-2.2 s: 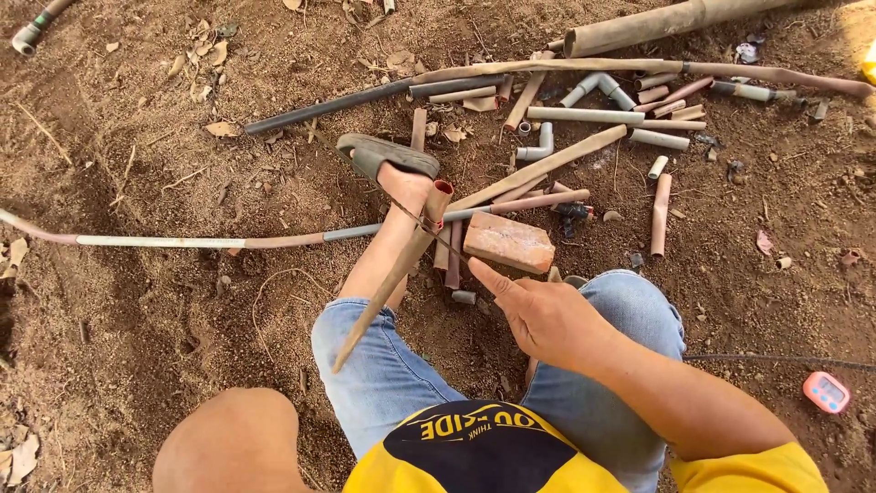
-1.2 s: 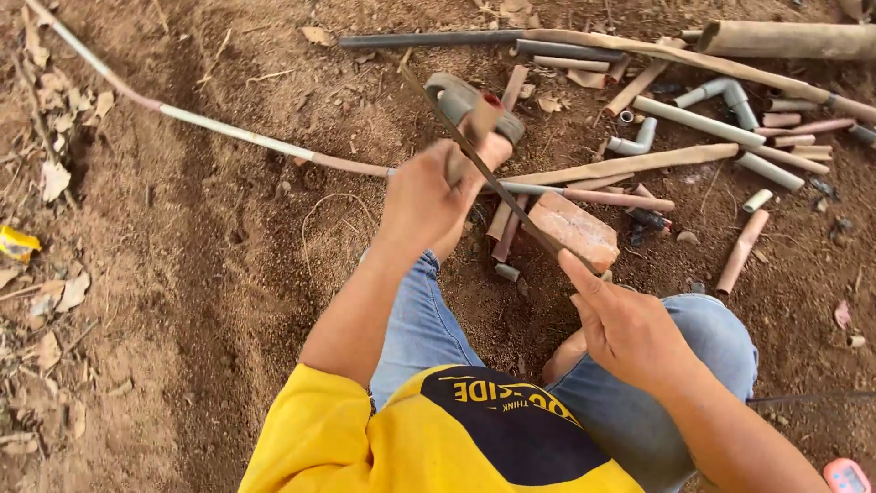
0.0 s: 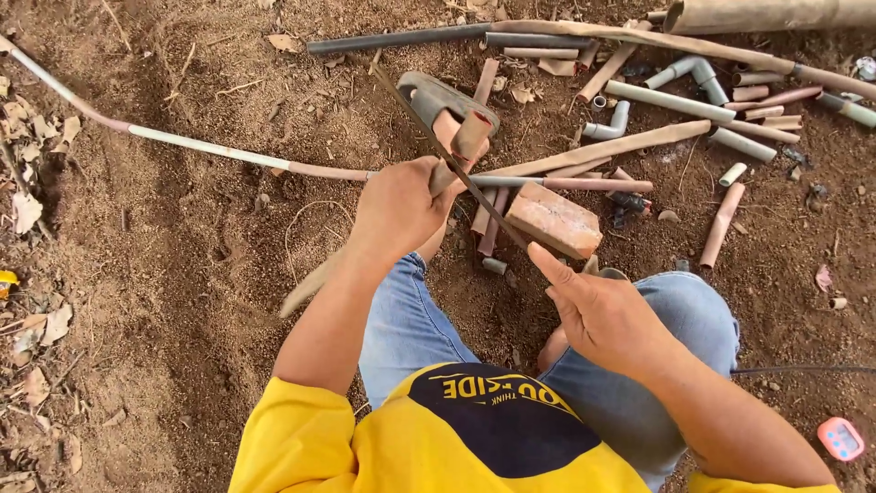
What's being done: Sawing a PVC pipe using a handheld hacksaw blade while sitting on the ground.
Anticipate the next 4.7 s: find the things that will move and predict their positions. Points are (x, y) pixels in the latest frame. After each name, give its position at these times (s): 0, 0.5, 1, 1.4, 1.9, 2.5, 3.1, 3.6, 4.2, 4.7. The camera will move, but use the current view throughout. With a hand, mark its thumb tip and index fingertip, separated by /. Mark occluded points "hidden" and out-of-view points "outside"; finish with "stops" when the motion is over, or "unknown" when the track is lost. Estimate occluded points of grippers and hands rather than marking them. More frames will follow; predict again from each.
tan PVC pipe with red interior: (443, 175) (457, 204) (484, 210) (435, 179) (442, 184) (443, 196) (434, 189) (471, 207) (478, 210) (484, 221)
hacksaw blade with black handle: (454, 164) (471, 184) (460, 146) (448, 167) (465, 182) (497, 218) (489, 206) (501, 198) (468, 161) (463, 168)
left hand: (453, 183)/(429, 198) (456, 217)/(437, 229) (494, 207)/(468, 225) (447, 186)/(425, 196) (456, 182)/(439, 211) (474, 200)/(442, 211) (463, 189)/(438, 206) (482, 211)/(455, 225) (481, 214)/(463, 232) (494, 233)/(472, 240)
right hand: (559, 288)/(531, 237) (555, 283)/(530, 233) (558, 283)/(535, 229) (555, 289)/(534, 235) (551, 286)/(529, 232) (533, 282)/(530, 223) (542, 295)/(519, 230) (565, 288)/(544, 234) (559, 288)/(537, 234) (557, 289)/(534, 235)

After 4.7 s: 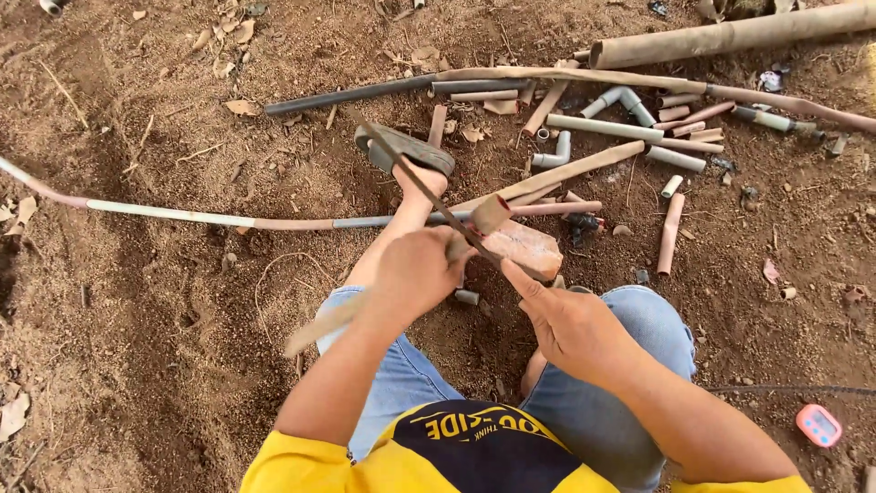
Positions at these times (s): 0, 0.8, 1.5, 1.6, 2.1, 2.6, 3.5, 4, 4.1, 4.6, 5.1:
tan PVC pipe with red interior: (456, 244) (426, 210) (451, 217) (406, 183) (424, 195) (418, 189) (461, 221) (424, 222) (458, 227) (444, 216) (459, 227)
hacksaw blade with black handle: (430, 196) (434, 193) (439, 178) (455, 206) (449, 196) (450, 197) (441, 172) (457, 226) (452, 203) (438, 190) (448, 192)
left hand: (466, 255)/(446, 264) (435, 208)/(419, 234) (450, 214)/(434, 225) (431, 184)/(401, 204) (426, 193)/(416, 211) (420, 186)/(409, 205) (465, 222)/(450, 238) (437, 214)/(417, 235) (458, 223)/(444, 240) (443, 221)/(427, 235) (461, 227)/(443, 248)
right hand: (530, 302)/(503, 253) (538, 298)/(507, 252) (539, 290)/(508, 245) (536, 293)/(506, 250) (538, 291)/(508, 248) (538, 291)/(506, 248) (537, 288)/(506, 244) (532, 293)/(498, 252) (533, 282)/(502, 237) (531, 286)/(501, 243) (535, 291)/(504, 248)

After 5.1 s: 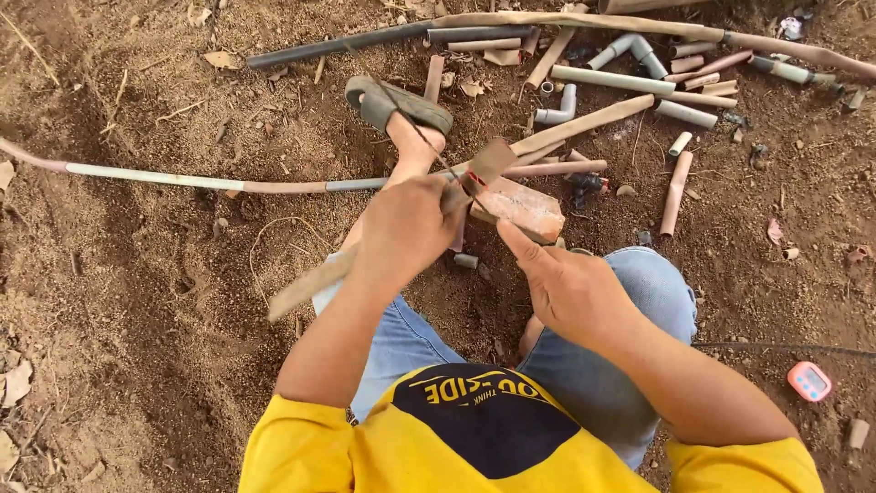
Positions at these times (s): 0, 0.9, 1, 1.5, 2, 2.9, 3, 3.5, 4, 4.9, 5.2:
tan PVC pipe with red interior: (453, 196) (445, 207) (443, 208) (440, 201) (327, 165) (371, 187) (372, 187) (372, 185) (364, 182) (417, 190) (411, 191)
hacksaw blade with black handle: (441, 159) (404, 168) (404, 166) (402, 157) (396, 195) (402, 187) (403, 186) (444, 206) (417, 190) (414, 164) (420, 173)
left hand: (455, 196)/(437, 219) (462, 216)/(454, 205) (458, 214)/(454, 193) (456, 204)/(442, 188) (340, 170)/(340, 159) (400, 195)/(378, 172) (406, 197)/(382, 173) (392, 194)/(383, 178) (394, 181)/(358, 159) (436, 190)/(410, 179) (431, 187)/(406, 199)
right hand: (531, 262)/(500, 217) (527, 260)/(508, 224) (526, 258)/(506, 224) (531, 256)/(504, 222) (539, 277)/(505, 252) (543, 273)/(517, 243) (543, 273)/(517, 243) (553, 267)/(524, 239) (545, 274)/(528, 244) (545, 265)/(521, 233) (541, 262)/(517, 228)

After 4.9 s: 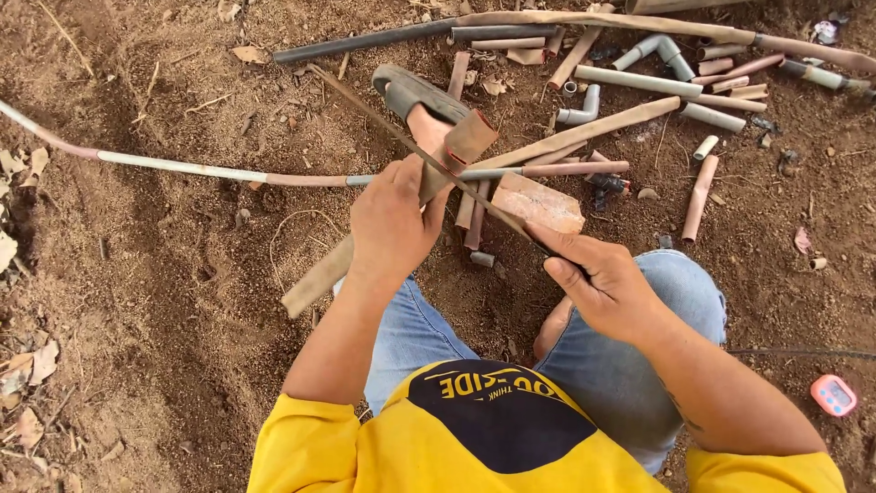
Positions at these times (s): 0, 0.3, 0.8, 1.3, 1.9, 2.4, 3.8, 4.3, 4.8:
tan PVC pipe with red interior: (430, 183) (423, 185) (409, 186) (411, 191) (414, 192) (442, 209) (436, 235) (347, 263) (347, 271)
hacksaw blade with black handle: (427, 157) (433, 166) (433, 173) (424, 178) (424, 173) (436, 178) (464, 221) (452, 234) (436, 233)
left hand: (449, 184)/(422, 173) (444, 182)/(418, 193) (440, 187)/(407, 200) (443, 193)/(414, 199) (443, 190)/(410, 204) (460, 212)/(435, 214) (450, 246)/(437, 229) (441, 246)/(418, 232) (439, 251)/(417, 239)
right hand: (558, 260)/(534, 228) (554, 257)/(530, 223) (550, 256)/(526, 222) (550, 261)/(526, 228) (553, 263)/(529, 228) (553, 262)/(530, 230) (531, 265)/(509, 233) (508, 325)/(489, 280) (494, 322)/(480, 277)

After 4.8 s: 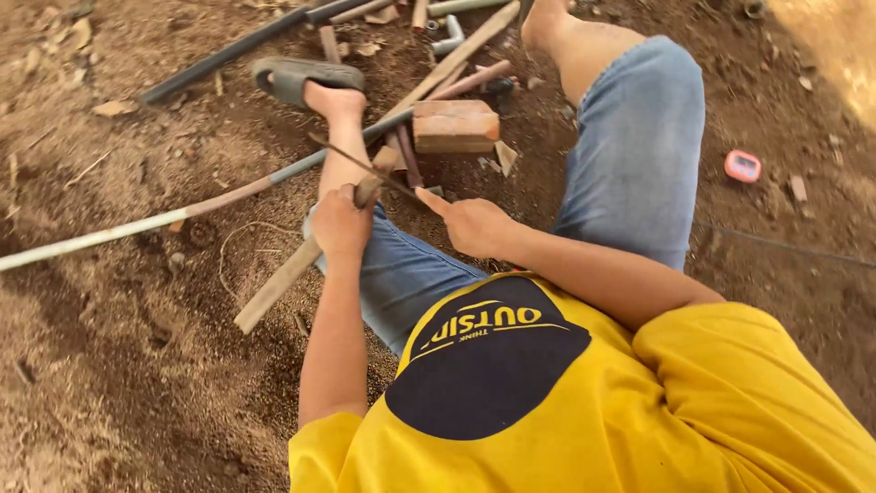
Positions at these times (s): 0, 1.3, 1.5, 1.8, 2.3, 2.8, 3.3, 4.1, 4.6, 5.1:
tan PVC pipe with red interior: (304, 256) (311, 255) (292, 258) (305, 242) (311, 235) (309, 236) (307, 236) (308, 233) (306, 231) (294, 230)
hacksaw blade with black handle: (367, 167) (384, 150) (353, 161) (366, 154) (380, 157) (358, 157) (355, 157) (362, 164) (357, 148) (345, 141)
left hand: (378, 197)/(353, 198) (344, 175)/(344, 169) (339, 193)/(329, 207) (358, 181)/(346, 186) (364, 178)/(349, 186) (361, 179)/(347, 188) (361, 182)/(348, 189) (352, 186)/(349, 191) (350, 179)/(343, 189) (359, 181)/(341, 188)
right hand: (454, 219)/(423, 189) (458, 202)/(432, 169) (432, 204)/(406, 182) (445, 205)/(418, 178) (459, 200)/(431, 173) (434, 196)/(407, 169) (431, 190)/(408, 166) (434, 203)/(409, 177) (429, 198)/(404, 171) (417, 193)/(386, 167)

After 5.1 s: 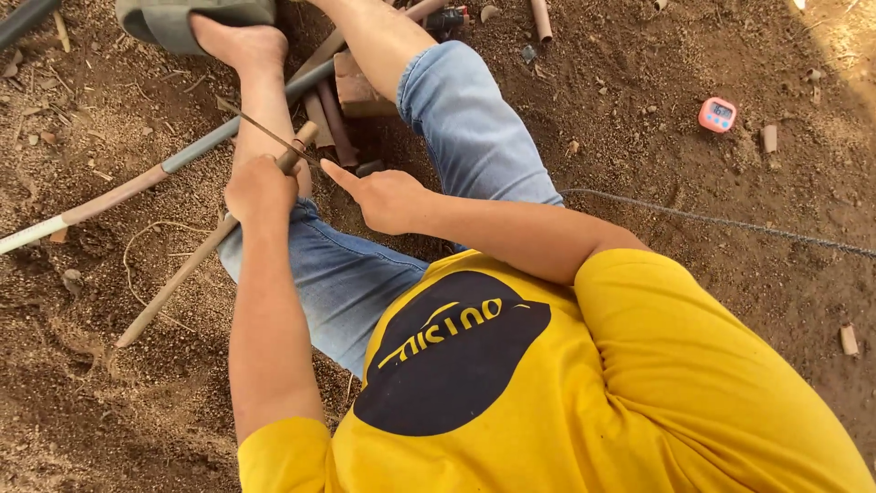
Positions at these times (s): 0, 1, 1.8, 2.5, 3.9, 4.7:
tan PVC pipe with red interior: (219, 234) (231, 241) (231, 216) (239, 224) (231, 229) (229, 227)
hacksaw blade with black handle: (271, 133) (293, 138) (295, 158) (321, 155) (275, 144) (326, 166)
left hand: (294, 169)/(273, 175) (294, 171)/(291, 187) (283, 159)/(268, 166) (283, 168)/(284, 168) (262, 172)/(271, 170) (262, 171)/(269, 171)
right hand: (367, 194)/(327, 161) (374, 195)/(353, 164) (381, 198)/(363, 175) (403, 187)/(391, 203) (353, 175)/(348, 188) (393, 191)/(389, 204)

